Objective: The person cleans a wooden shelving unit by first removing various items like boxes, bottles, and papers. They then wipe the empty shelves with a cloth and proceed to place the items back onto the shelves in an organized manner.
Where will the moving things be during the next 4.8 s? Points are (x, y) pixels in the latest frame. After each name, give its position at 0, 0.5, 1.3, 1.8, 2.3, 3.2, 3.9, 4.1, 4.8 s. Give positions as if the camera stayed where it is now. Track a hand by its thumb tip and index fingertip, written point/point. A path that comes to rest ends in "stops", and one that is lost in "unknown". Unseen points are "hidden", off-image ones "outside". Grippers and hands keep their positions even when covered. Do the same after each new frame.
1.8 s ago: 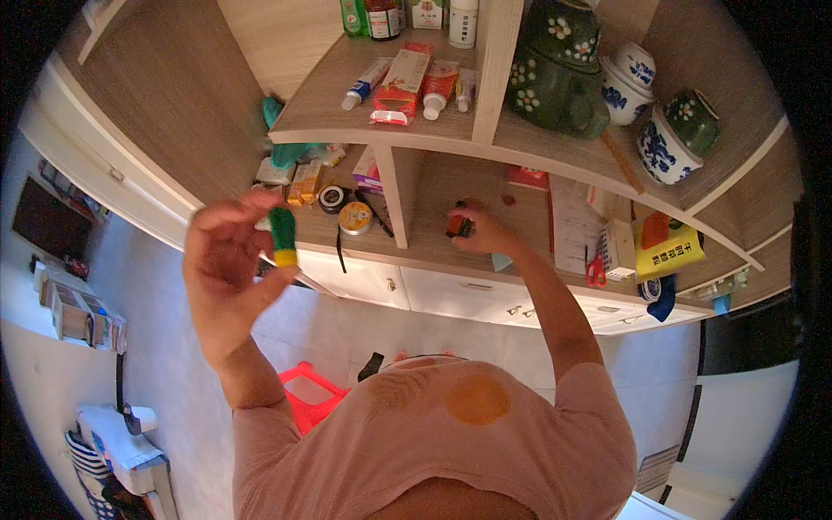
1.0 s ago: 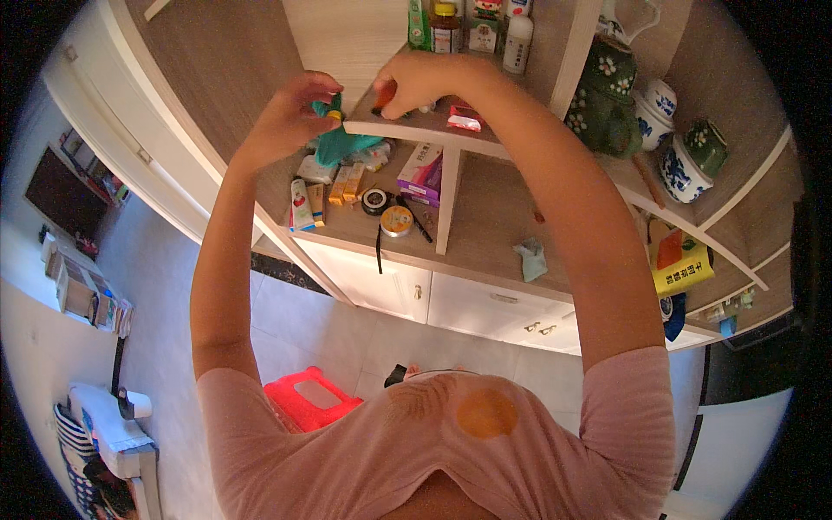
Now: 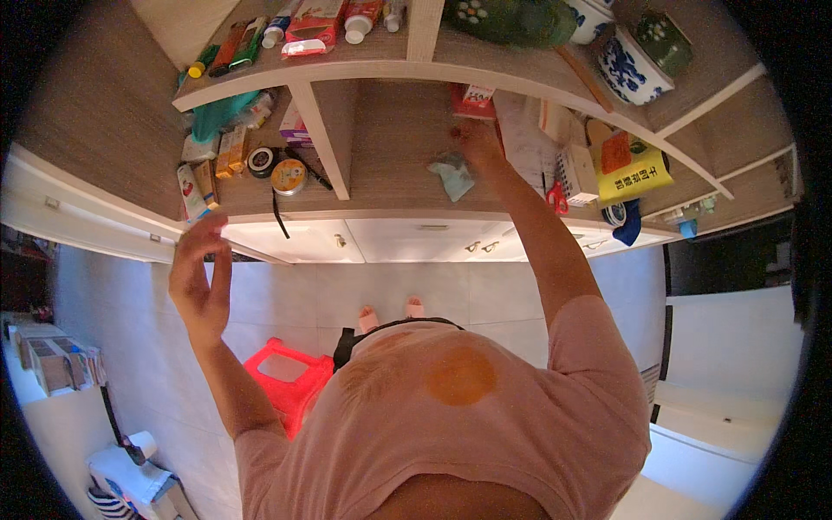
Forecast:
tiny round red tin: (455, 131) (432, 147) (327, 239) (328, 236) (329, 232) (294, 169) stops
light blue-green cloth: (452, 177) (452, 177) (446, 175) (337, 245) (349, 210) (421, 240) (490, 106) (495, 105) (462, 213)
white and red medicine box: (477, 96) (477, 96) (477, 96) (477, 96) (477, 96) (477, 96) (477, 96) (474, 97) (407, 198)
left hand: (222, 249)/(221, 242) (272, 302)/(270, 295) (309, 237)/(337, 222) (310, 227)/(345, 218) (326, 234)/(338, 221) (293, 167)/(289, 165) (265, 245)/(264, 243) (259, 285)/(259, 282) (425, 227)/(392, 185)
right hand: (456, 140)/(454, 134) (430, 150)/(432, 137) (445, 176)/(444, 158) (359, 255)/(343, 237) (350, 217)/(344, 197) (418, 237)/(416, 227) (484, 93)/(492, 81) (493, 96)/(499, 81) (442, 210)/(431, 164)

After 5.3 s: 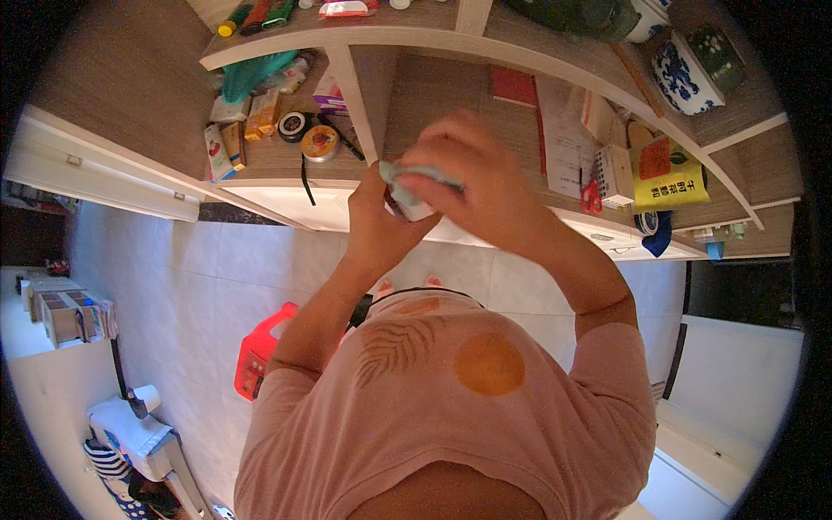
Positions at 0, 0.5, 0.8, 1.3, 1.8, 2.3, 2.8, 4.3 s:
light blue-green cloth: (413, 185) (415, 199) (483, 141) (423, 240) (398, 185) (463, 232) (510, 252) (475, 257)
white and red medicine box: (411, 201) (374, 191) (387, 205) (383, 185) (366, 194) (170, 38) outside outside
left hand: (441, 207)/(406, 163) (425, 209)/(386, 162) (382, 194)/(397, 170) (323, 156)/(386, 142) (323, 173)/(374, 151) (119, 45)/(144, 15) outside outside
right hand: (415, 186)/(420, 165) (403, 215)/(390, 197) (468, 124)/(464, 115) (435, 257)/(428, 235) (404, 201)/(401, 175) (464, 232)/(464, 216) (518, 246)/(511, 232) (481, 245)/(469, 235)

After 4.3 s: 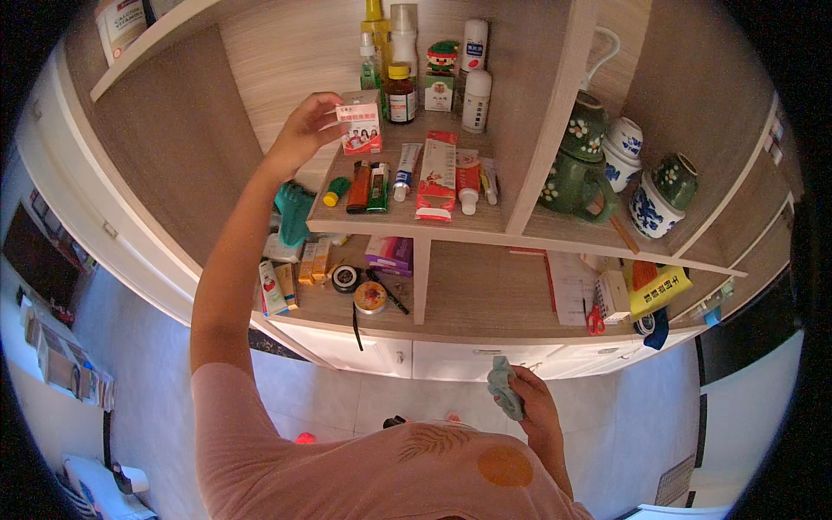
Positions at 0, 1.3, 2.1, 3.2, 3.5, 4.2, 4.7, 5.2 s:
light blue-green cloth: (504, 387) (534, 397) (533, 389) (492, 299) (484, 314) stops
white and red medicine box: (360, 123) (444, 95) (438, 102) hidden hidden hidden hidden hidden
flat red booklet: (525, 251) (525, 251) (525, 251) (525, 251) (525, 251) (527, 238) (510, 294) (404, 368)
left hand: (346, 128)/(345, 102) (437, 98)/(445, 66) (428, 105)/(434, 75) (267, 371)/(266, 364) (263, 416)/(263, 411) (349, 448)/(351, 446) (391, 407)/(395, 384) (349, 369)/(405, 329)
right hand: (512, 377)/(502, 371) (544, 389)/(535, 380) (544, 379)/(533, 372) (493, 302)/(499, 288) (518, 270)/(522, 268) (536, 232)/(535, 236) (536, 291)/(527, 288) (482, 320)/(478, 308)

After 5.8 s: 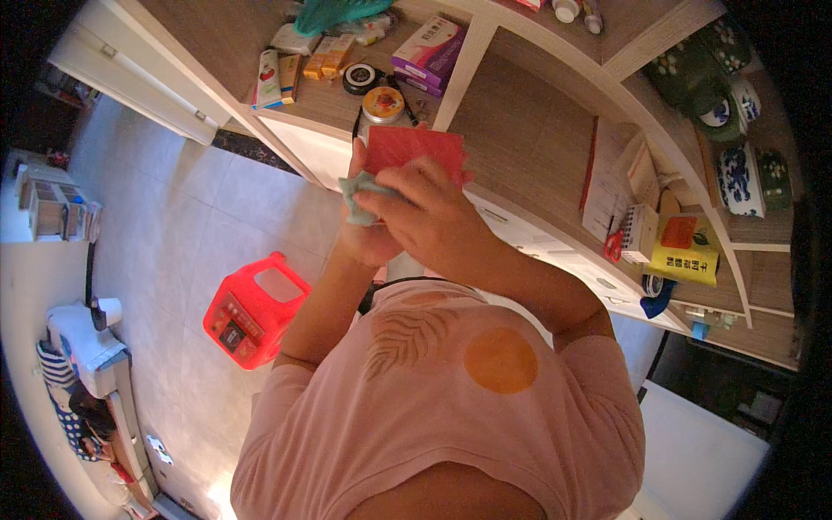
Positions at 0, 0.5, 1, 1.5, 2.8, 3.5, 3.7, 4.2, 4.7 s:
light blue-green cloth: (363, 198) (377, 200) (400, 148) (419, 225) (451, 129) (446, 132) (475, 96) hidden hidden
flat red booklet: (413, 159) (385, 179) (373, 222) (268, 298) (245, 308) stops
left hand: (348, 148)/(421, 136) (340, 172)/(392, 141) (358, 253)/(383, 200) (274, 304)/(274, 301) (333, 311)/(335, 309) (345, 323)/(345, 319) (337, 324)/(339, 322) (345, 345)/(345, 343) (341, 336)/(341, 332)
right hand: (402, 209)/(373, 194) (421, 206)/(391, 190) (418, 172)/(401, 154) (416, 227)/(403, 211) (461, 133)/(457, 125) (458, 129)/(457, 124) (480, 95)/(482, 94) (496, 84)/(500, 84) (544, 112)/(548, 111)

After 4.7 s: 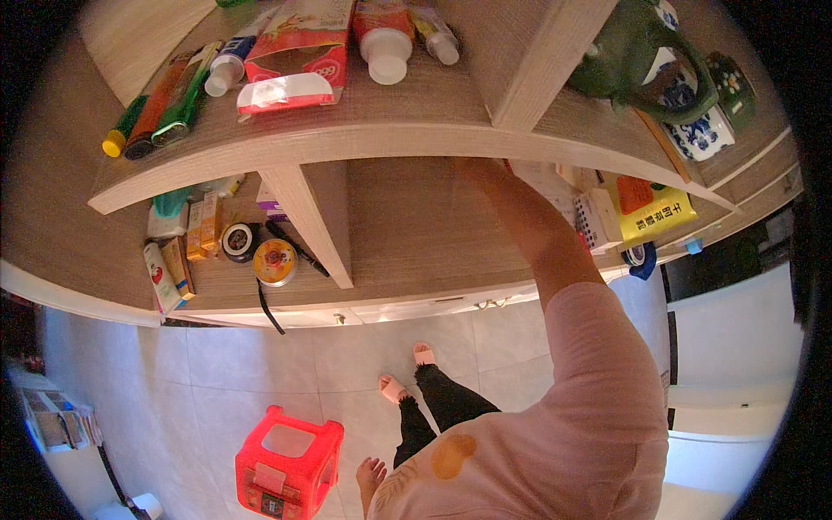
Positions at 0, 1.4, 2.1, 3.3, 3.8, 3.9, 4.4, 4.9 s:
light blue-green cloth: hidden (499, 184) (498, 224) (481, 182) (417, 215) (403, 191) (366, 147) (441, 137)
thin white stick: hidden (482, 218) (363, 367) (342, 409) (346, 411) (345, 414) (326, 418) (328, 425)
left hand: (370, 462)/(367, 458) (460, 223)/(462, 213) (356, 390)/(360, 379) (341, 416)/(342, 406) (346, 415)/(346, 405) (345, 419)/(345, 409) (331, 440)/(329, 429) (337, 446)/(334, 436)
right hand: (443, 156)/(446, 152) (511, 188)/(511, 177) (499, 217)/(492, 214) (472, 193)/(470, 184) (421, 228)/(412, 223) (410, 214)/(402, 210) (373, 147)/(369, 139) (440, 148)/(434, 140)

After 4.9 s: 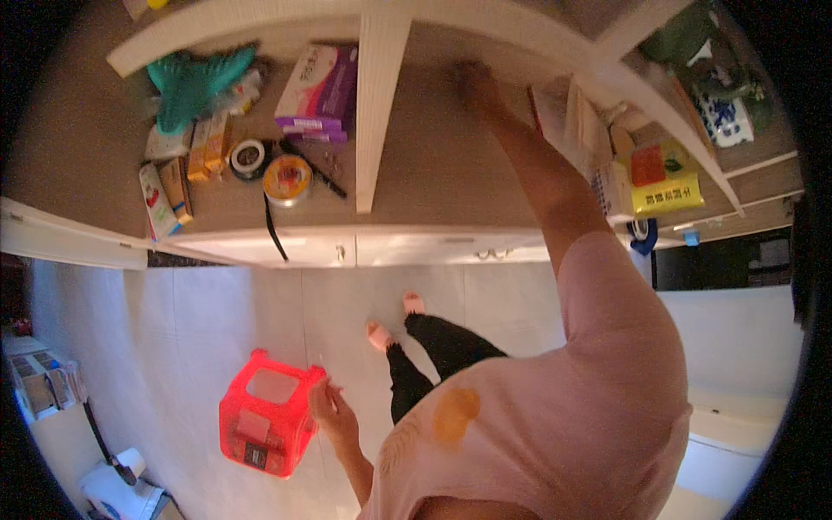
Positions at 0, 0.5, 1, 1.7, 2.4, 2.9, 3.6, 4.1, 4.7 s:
light blue-green cloth: (458, 81) (413, 212) (381, 204) (489, 191) (556, 269) (611, 302) (617, 300) (599, 282) (579, 288)
thin white stick: (322, 368) (359, 339) (347, 369) (331, 379) (483, 251) hidden hidden hidden hidden
white carton with dark print: (614, 190) (614, 190) (614, 190) (614, 190) (614, 190) (614, 192) (602, 175) (507, 189) (507, 189)
left hand: (331, 391)/(328, 380) (354, 355)/(354, 344) (344, 380)/(343, 367) (325, 394)/(329, 381) (491, 296)/(489, 280) (603, 222)/(609, 161) (587, 208)/(592, 144) (504, 225)/(480, 152) (530, 220)/(491, 205)
right hand: (456, 91)/(451, 83) (430, 221)/(417, 209) (399, 215)/(392, 199) (496, 202)/(501, 187) (567, 263)/(551, 255) (620, 290)/(605, 288) (628, 288)/(614, 285) (609, 274)/(596, 267) (588, 278)/(573, 273)

